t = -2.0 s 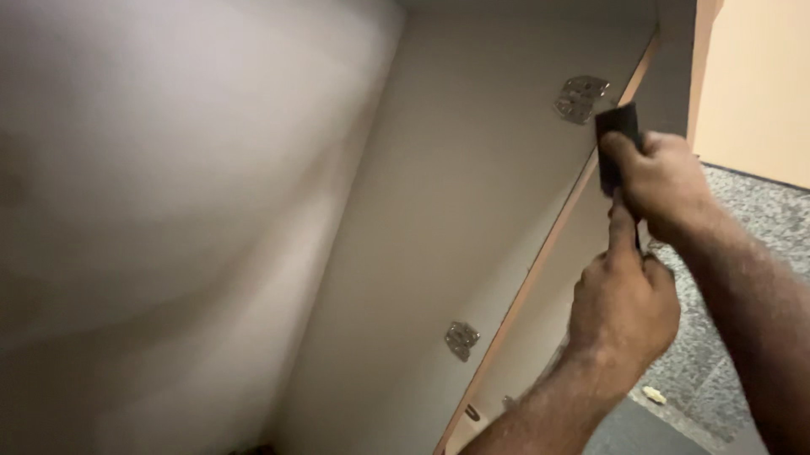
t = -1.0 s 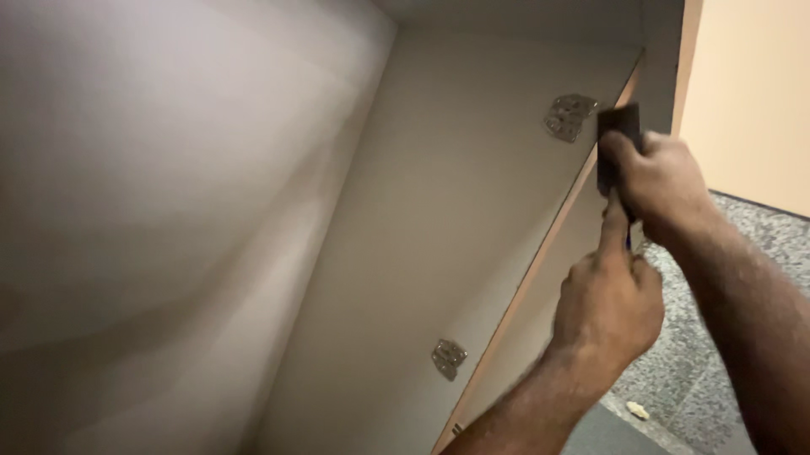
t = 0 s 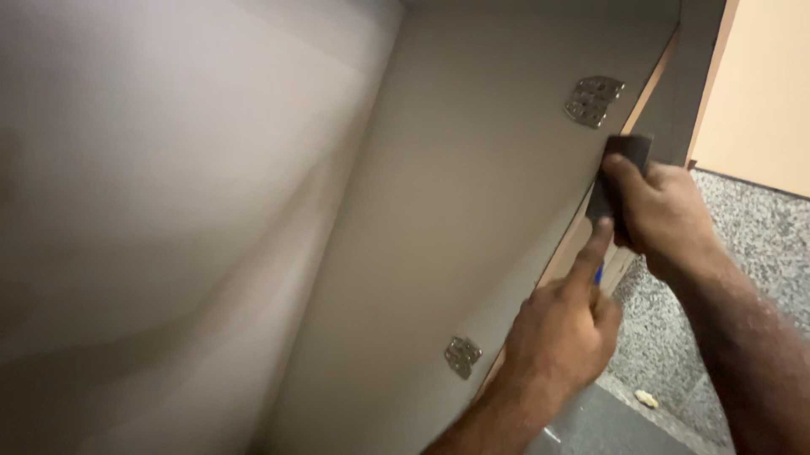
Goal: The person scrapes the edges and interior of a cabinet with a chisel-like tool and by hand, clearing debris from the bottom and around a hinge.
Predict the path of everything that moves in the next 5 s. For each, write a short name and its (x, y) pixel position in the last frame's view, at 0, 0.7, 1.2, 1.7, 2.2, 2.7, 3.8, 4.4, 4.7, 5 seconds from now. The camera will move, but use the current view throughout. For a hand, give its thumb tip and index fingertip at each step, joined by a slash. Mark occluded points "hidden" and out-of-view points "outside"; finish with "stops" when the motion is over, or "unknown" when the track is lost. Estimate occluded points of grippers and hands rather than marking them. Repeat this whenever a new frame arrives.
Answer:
wide-bladed chisel with blue handle: (609, 205) (590, 202) (589, 205) (599, 189) (603, 190) (609, 194) (601, 183) (591, 170) (586, 192) (588, 184)
left hand: (609, 301)/(594, 224) (605, 294)/(575, 220) (615, 289)/(582, 212) (624, 281)/(592, 216) (620, 279)/(592, 220) (619, 285)/(595, 218) (611, 280)/(591, 195) (623, 265)/(586, 188) (598, 283)/(576, 215) (603, 274)/(578, 202)
right hand: (616, 161)/(609, 205) (589, 161)/(585, 195) (585, 158)/(586, 193) (557, 158)/(587, 135) (572, 157)/(588, 143) (596, 158)/(609, 148) (585, 139)/(588, 132) (559, 122)/(566, 123) (576, 141)/(575, 135) (581, 129)/(583, 123)

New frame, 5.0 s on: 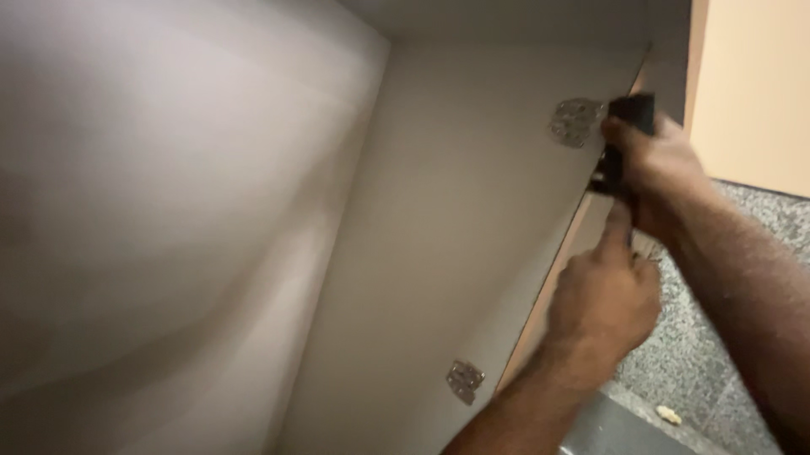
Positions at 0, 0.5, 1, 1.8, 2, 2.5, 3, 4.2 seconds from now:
wide-bladed chisel with blue handle: (620, 174) (618, 171) (598, 158) (617, 202) (622, 195) (617, 177) (599, 165) (593, 160)
left hand: (645, 261)/(611, 193) (645, 247)/(617, 176) (627, 236)/(593, 181) (636, 278)/(615, 194) (628, 285)/(615, 209) (637, 263)/(606, 190) (629, 242)/(590, 173) (617, 236)/(588, 172)
right hand: (606, 122)/(610, 116) (601, 119)/(594, 123) (572, 112)/(578, 128) (623, 165)/(611, 210) (634, 151)/(616, 192) (623, 144)/(611, 182) (594, 128)/(598, 174) (579, 120)/(591, 168)

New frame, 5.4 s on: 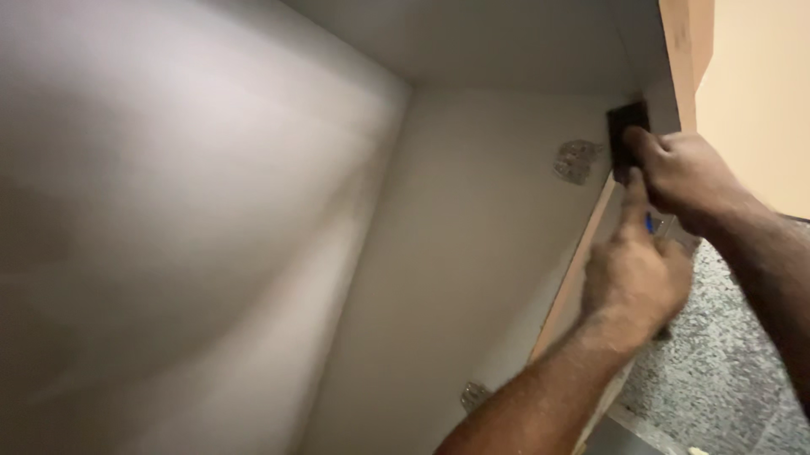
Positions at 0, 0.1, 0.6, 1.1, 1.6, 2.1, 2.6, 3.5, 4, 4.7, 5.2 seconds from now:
wide-bladed chisel with blue handle: (628, 167) (621, 165) (621, 183) (619, 193) (613, 177) (617, 164) (564, 205) outside outside outside hidden
left hand: (664, 246)/(618, 179) (666, 246)/(619, 176) (662, 257)/(619, 180) (618, 267)/(607, 198) (620, 269)/(601, 195) (626, 241)/(607, 163) (563, 302)/(542, 207) outside outside outside unknown
right hand: (627, 136)/(632, 190) (629, 142)/(632, 188) (628, 148)/(631, 196) (629, 154)/(620, 192) (622, 150)/(613, 183) (626, 125)/(617, 165) (655, 83)/(642, 144) (526, 245)/(547, 245) (427, 431)/(458, 433) outside unknown

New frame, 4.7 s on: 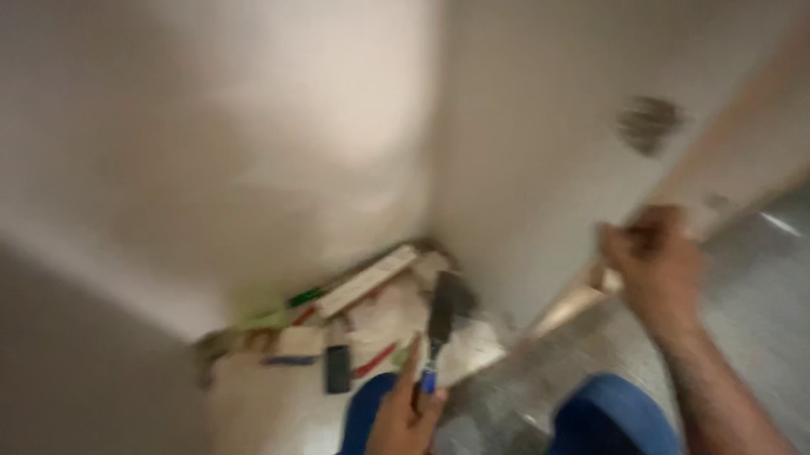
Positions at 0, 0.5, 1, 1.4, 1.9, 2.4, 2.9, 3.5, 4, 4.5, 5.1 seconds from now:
wide-bladed chisel with blue handle: (440, 326) outside outside outside outside outside outside outside outside outside (368, 453)
left hand: (440, 395)/(418, 341) outside outside outside outside outside outside outside outside outside/(369, 452) outside/(365, 454)
right hand: (607, 232)/(638, 222) (288, 311)/(308, 270) (272, 402)/(283, 343) outside/(334, 401) outside/(360, 428) outside/(419, 418) (474, 408)/(478, 367) (466, 420)/(467, 379) outside/(378, 425) (385, 445)/outside (379, 440)/(377, 449)

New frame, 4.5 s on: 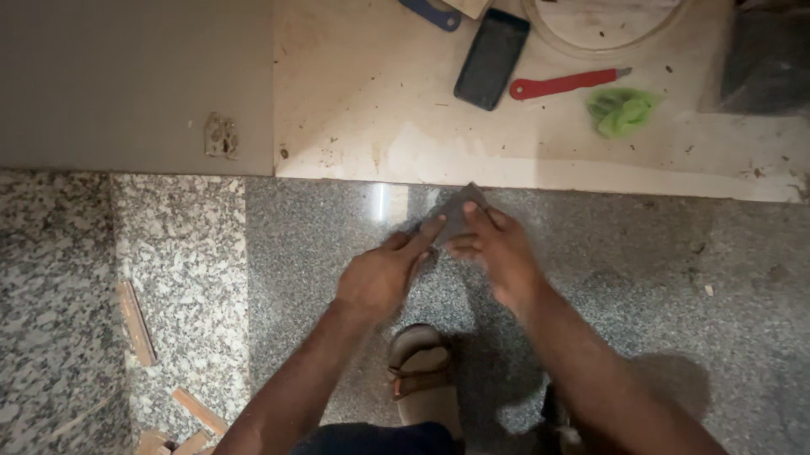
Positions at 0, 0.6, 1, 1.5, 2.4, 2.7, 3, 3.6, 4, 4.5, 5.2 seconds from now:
wide-bladed chisel with blue handle: (445, 221) (440, 206) (437, 199) (444, 213) (454, 209) (461, 209) (464, 212) (460, 208) (473, 196) (467, 203) (478, 206)
left hand: (418, 257)/(444, 214) (405, 247)/(436, 208) (398, 251)/(437, 200) (415, 253)/(449, 208) (422, 266)/(446, 215) (429, 267)/(455, 211) (431, 264)/(457, 202) (427, 252)/(456, 205) (433, 247)/(462, 201) stops
right hand: (468, 210)/(458, 213) (462, 197)/(452, 201) (461, 200)/(452, 211) (477, 200)/(466, 202) (474, 200)/(459, 205) (478, 199)/(469, 208) (478, 198)/(468, 201) (481, 194)/(471, 196) (487, 190)/(473, 199) (492, 191)/(477, 197) (498, 188)/(484, 197)

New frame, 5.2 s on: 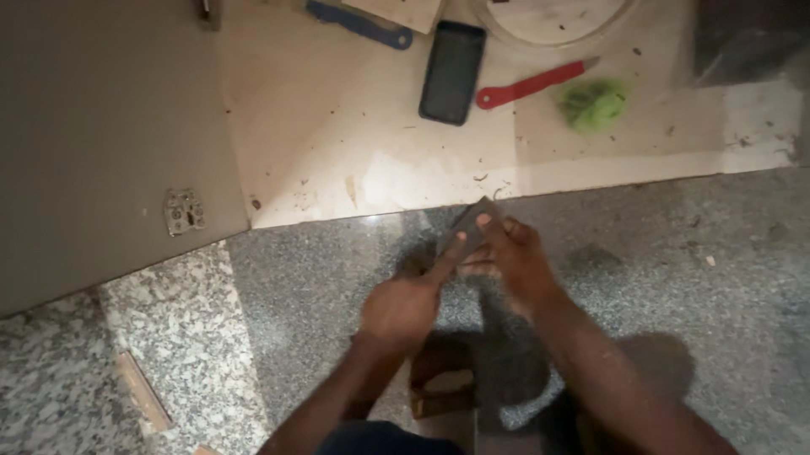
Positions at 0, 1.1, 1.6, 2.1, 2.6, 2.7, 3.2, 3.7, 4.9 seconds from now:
wide-bladed chisel with blue handle: (463, 235) (469, 226) (465, 225) (469, 225) (466, 227) (466, 232) (465, 225) (457, 234) (445, 250)
left hand: (425, 287)/(451, 236) (424, 284)/(455, 230) (438, 276)/(459, 227) (431, 275)/(457, 230) (431, 274)/(452, 231) (433, 273)/(456, 231) (443, 267)/(457, 226) (441, 271)/(454, 230) (432, 278)/(452, 230)
right hand: (481, 215)/(468, 223) (484, 211)/(469, 226) (485, 210)/(473, 217) (487, 209)/(475, 216) (497, 220)/(514, 226) (483, 215)/(510, 183) (457, 259)/(470, 178) (452, 214)/(451, 154) (465, 229)/(465, 176)

